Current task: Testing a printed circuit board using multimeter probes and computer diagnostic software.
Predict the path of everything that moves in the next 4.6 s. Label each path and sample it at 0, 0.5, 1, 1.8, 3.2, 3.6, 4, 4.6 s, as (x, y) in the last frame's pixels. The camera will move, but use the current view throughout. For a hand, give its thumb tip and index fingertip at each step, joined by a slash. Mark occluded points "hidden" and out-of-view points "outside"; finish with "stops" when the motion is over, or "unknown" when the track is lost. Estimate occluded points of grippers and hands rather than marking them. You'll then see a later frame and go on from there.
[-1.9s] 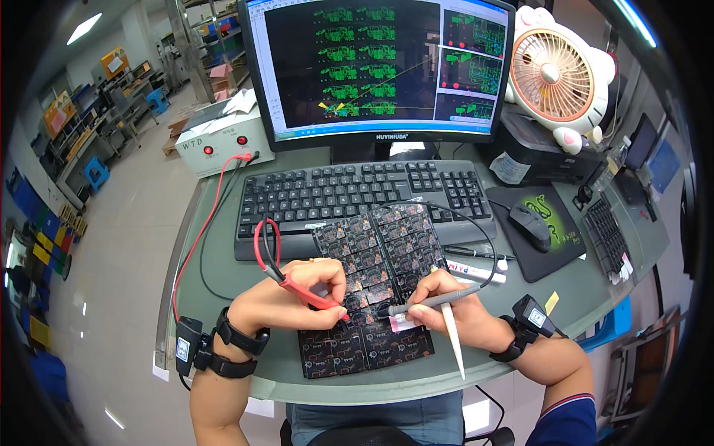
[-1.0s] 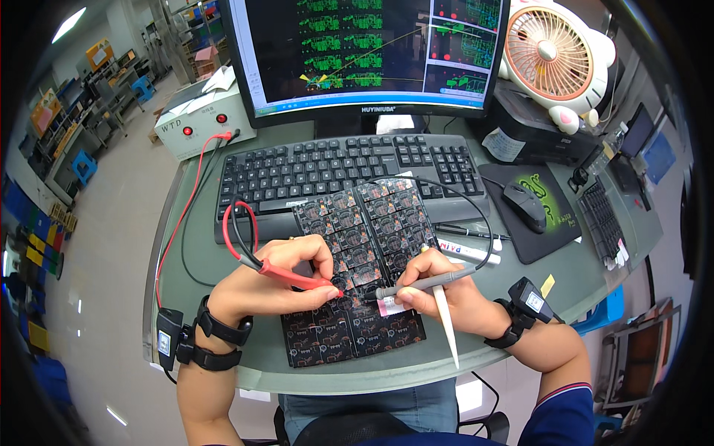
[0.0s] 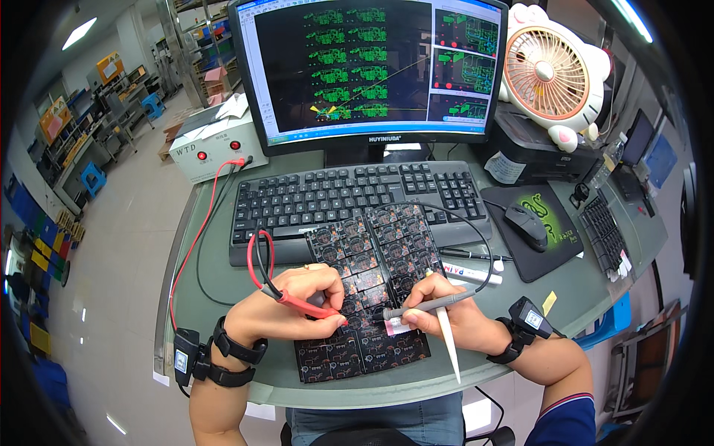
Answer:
gray test probe: (430, 304) (430, 304) (430, 303) (430, 305) (430, 304) (431, 301) (430, 300) (339, 291)
white pen-shaped craft knife: (447, 333) (448, 333) (448, 332) (448, 333) (449, 333) (451, 331) (451, 329) (417, 336)
left hand: (341, 321)/(328, 309) (342, 323)/(329, 309) (343, 322)/(330, 310) (343, 322)/(329, 309) (341, 320)/(329, 306) (343, 318)/(331, 303) (342, 317)/(333, 301) (342, 315)/(346, 301)
right hand: (404, 319)/(407, 307) (404, 321)/(412, 305) (404, 320)/(410, 305) (404, 319)/(408, 307) (406, 319)/(409, 306) (406, 316)/(412, 303) (406, 313)/(413, 300) (371, 309)/(359, 276)

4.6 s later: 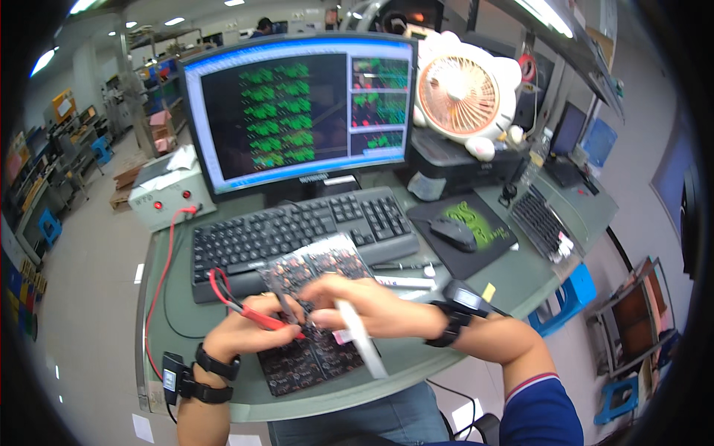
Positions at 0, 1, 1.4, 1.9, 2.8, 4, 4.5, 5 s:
gray test probe: (289, 311) (296, 294) (296, 292) (295, 289) (300, 293) (377, 295) (380, 303) (373, 315)
white pen-shaped craft knife: (360, 338) (465, 251) (464, 249) (463, 248) (327, 325) (401, 317) (399, 325) (387, 334)
right hand: (316, 321)/(303, 296) (452, 247)/(450, 229) (451, 245)/(450, 228) (450, 243)/(450, 225) (290, 322)/(291, 302) (356, 312)/(362, 304) (355, 319)/(361, 314) (349, 334)/(350, 321)

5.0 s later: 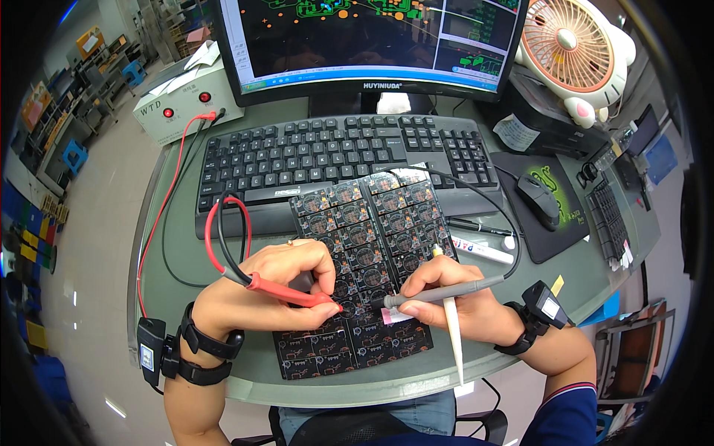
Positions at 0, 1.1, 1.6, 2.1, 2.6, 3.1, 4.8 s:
red test probe: (290, 294) (292, 292) (291, 292) (292, 293) (281, 280) (278, 275) (282, 291)
left hand: (329, 313)/(319, 293) (330, 311)/(319, 292) (331, 311)/(319, 292) (329, 311)/(320, 294) (321, 300)/(311, 281) (318, 303)/(309, 285) (318, 309)/(311, 291)

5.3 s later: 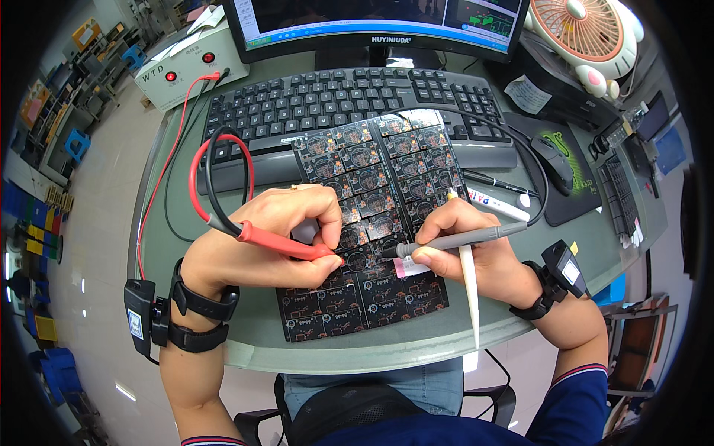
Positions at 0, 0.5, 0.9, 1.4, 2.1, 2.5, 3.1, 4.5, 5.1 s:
red test probe: (284, 244) (281, 202) (305, 201) (233, 153) (249, 157) (279, 170) (317, 230) (302, 236) (303, 228)
gray test probe: (457, 240) (478, 164) (302, 174) (233, 128) (264, 149) (290, 169) (337, 215) (322, 219) (322, 213)
white pen-shaped craft knife: (469, 277) (503, 241) (397, 241) (481, 290) (526, 209) (506, 195) (485, 251) (475, 257) (475, 252)
black circuit board panel with paper tag: (382, 192) (382, 192) (393, 191) (418, 181) (396, 151) (357, 242) (361, 252) (354, 259) (354, 255)
left hand: (325, 264)/(317, 245) (344, 224)/(348, 184) (364, 228)/(367, 213) (268, 137)/(295, 171) (279, 148)/(328, 174) (295, 181)/(302, 216) (350, 254)/(345, 293) (347, 262)/(340, 305) (346, 254)/(343, 299)
right hand: (414, 260)/(423, 242) (431, 194)/(447, 188) (326, 245)/(338, 178) (460, 232)/(435, 200) (469, 146)/(447, 112) (461, 161)/(445, 151) (433, 244)/(455, 215) (449, 246)/(451, 225) (448, 239)/(451, 220)

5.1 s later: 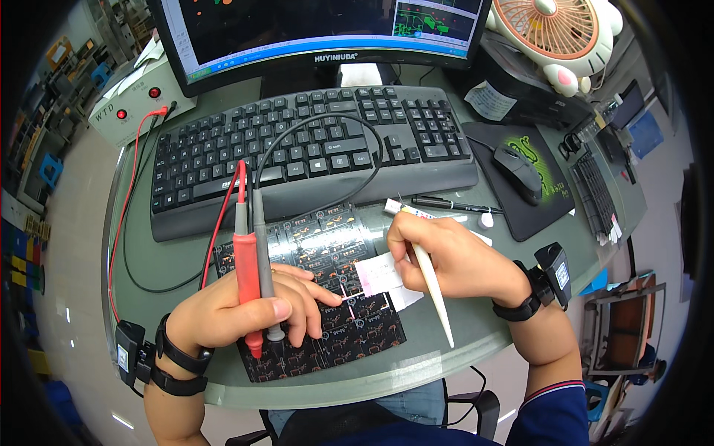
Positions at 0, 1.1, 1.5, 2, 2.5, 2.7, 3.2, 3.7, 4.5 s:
red test probe: (249, 281) (254, 283) (254, 284) (219, 265) (182, 243) (170, 226) (128, 218) (137, 224) (231, 243)
gray test probe: (266, 264) (271, 266) (271, 267) (233, 247) (193, 224) (178, 208) (137, 205) (142, 209) (224, 221)
white pen-shaped craft knife: (432, 283) (435, 284) (434, 284) (435, 282) (442, 267) (423, 265) (568, 219) (615, 213) (454, 210)
black circuit board panel with paper tag: (310, 290) (309, 291) (309, 292) (311, 291) (320, 298) (312, 301) (472, 209) (590, 189) (609, 201)
right hand: (404, 271)/(404, 253) (404, 270)/(403, 253) (404, 271)/(404, 253) (405, 269)/(404, 253) (395, 270)/(426, 236) (390, 269)/(409, 237) (539, 198)/(544, 188) (616, 205)/(623, 211) (427, 176)/(433, 161)

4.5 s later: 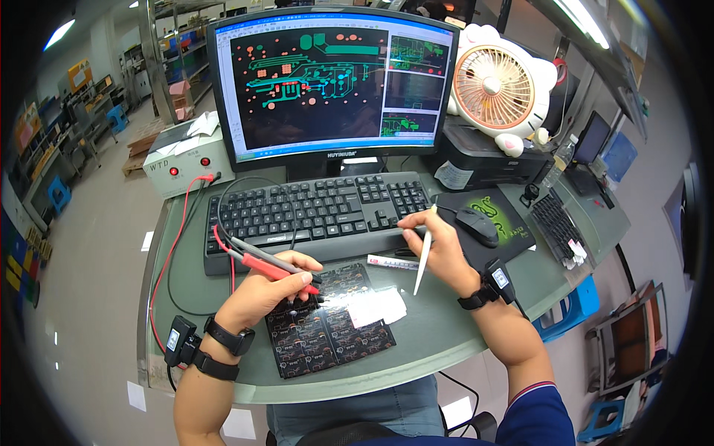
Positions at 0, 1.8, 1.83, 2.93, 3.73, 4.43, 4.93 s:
red test probe: (274, 274) (296, 293) (296, 293) (303, 286) (271, 263) (283, 277) (284, 283)
gray test probe: (271, 260) (296, 280) (297, 281) (303, 274) (266, 246) (284, 262) (282, 262)
white pen-shaped craft knife: (424, 254) (429, 240) (430, 240) (440, 231) (431, 254) (414, 284) (406, 293)
left hand: (310, 276)/(316, 270) (324, 299)/(331, 300) (323, 300)/(331, 300) (329, 295)/(337, 295) (283, 250)/(290, 257) (300, 267)/(313, 287) (303, 271)/(317, 295)
right hand: (404, 233)/(407, 223) (414, 211)/(417, 208) (412, 215)/(414, 211) (433, 208)/(434, 197) (413, 237)/(412, 219) (389, 284)/(384, 260) (380, 301)/(376, 269)

